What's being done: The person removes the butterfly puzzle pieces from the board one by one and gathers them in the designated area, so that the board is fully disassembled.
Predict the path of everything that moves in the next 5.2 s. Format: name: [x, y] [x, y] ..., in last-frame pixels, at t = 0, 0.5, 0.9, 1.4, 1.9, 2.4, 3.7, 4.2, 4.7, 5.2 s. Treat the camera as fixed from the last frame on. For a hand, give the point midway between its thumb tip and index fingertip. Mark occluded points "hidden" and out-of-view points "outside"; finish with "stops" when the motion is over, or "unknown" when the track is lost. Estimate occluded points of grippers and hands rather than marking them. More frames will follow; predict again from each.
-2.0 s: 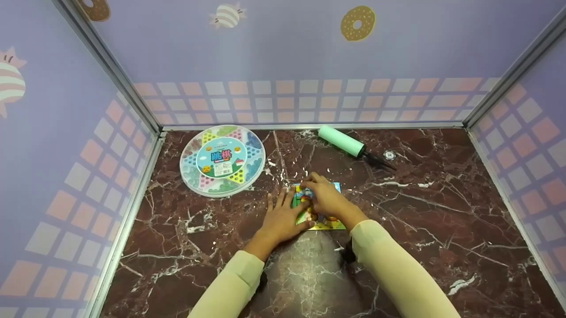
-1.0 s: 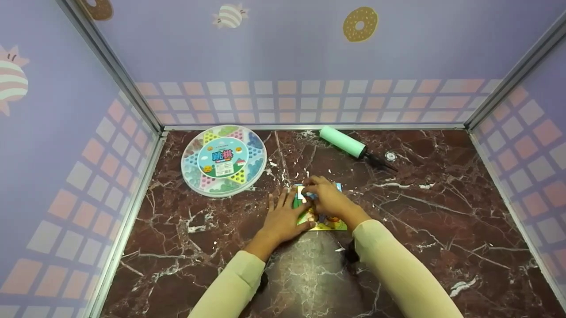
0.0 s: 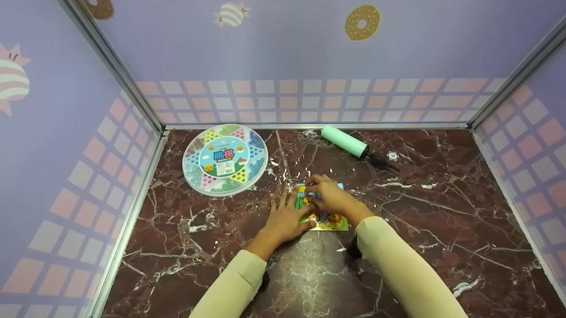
puzzle piece with yellow sun: [308, 193] [309, 193] [317, 192] [335, 191] [352, 191] [356, 192] stops
right hand: [301, 194] [305, 190] [311, 190] [329, 190] [348, 188] [353, 189] [346, 185] [323, 186] [313, 190] [314, 191]

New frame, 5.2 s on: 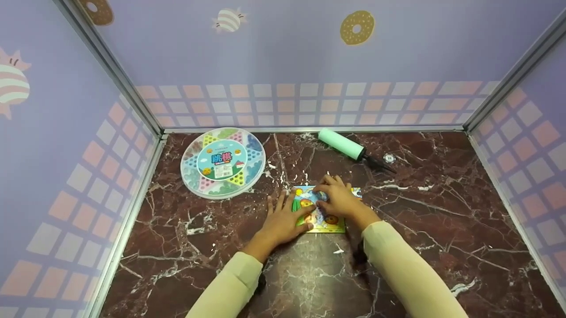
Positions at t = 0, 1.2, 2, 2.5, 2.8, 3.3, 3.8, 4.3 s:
puzzle piece with rainbow: [316, 193] [316, 193] [316, 193] [315, 192] [320, 192] [331, 191] [349, 190] [369, 190]
right hand: [311, 194] [313, 193] [312, 192] [310, 188] [313, 192] [322, 191] [342, 187] [363, 187]

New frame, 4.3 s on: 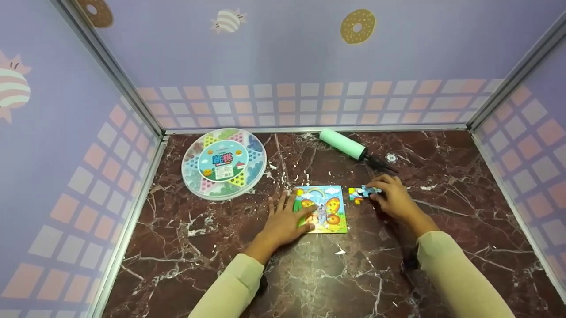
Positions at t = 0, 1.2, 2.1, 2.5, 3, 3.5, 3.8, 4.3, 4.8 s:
right hand: [364, 187] [371, 191] [351, 186] [333, 187] [325, 191] stops

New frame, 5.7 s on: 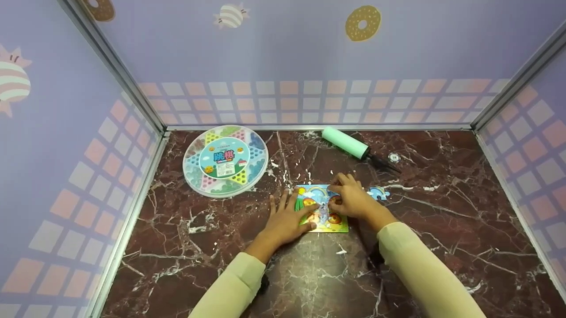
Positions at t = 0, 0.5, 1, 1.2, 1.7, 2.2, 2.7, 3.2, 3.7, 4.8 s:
puzzle piece with white cloud: [334, 193] [336, 196] [340, 194] [343, 192] [357, 191] [369, 188] [381, 187] [392, 189] stops
right hand: [324, 194] [325, 196] [329, 197] [332, 196] [348, 189] [361, 186] [372, 184] [383, 185] [389, 188] [390, 193]

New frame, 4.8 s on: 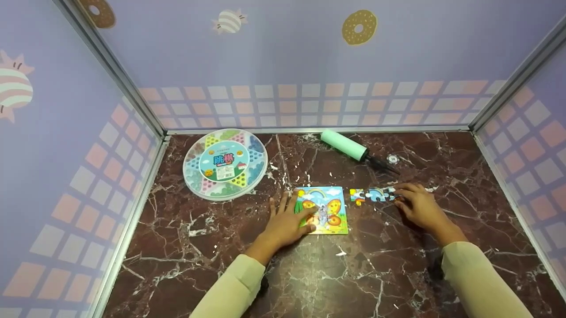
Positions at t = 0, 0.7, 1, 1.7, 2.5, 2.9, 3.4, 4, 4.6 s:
right hand: [389, 195] [388, 190] [374, 187] [327, 204] [323, 211] [323, 211] [322, 211] [304, 207] [300, 207]

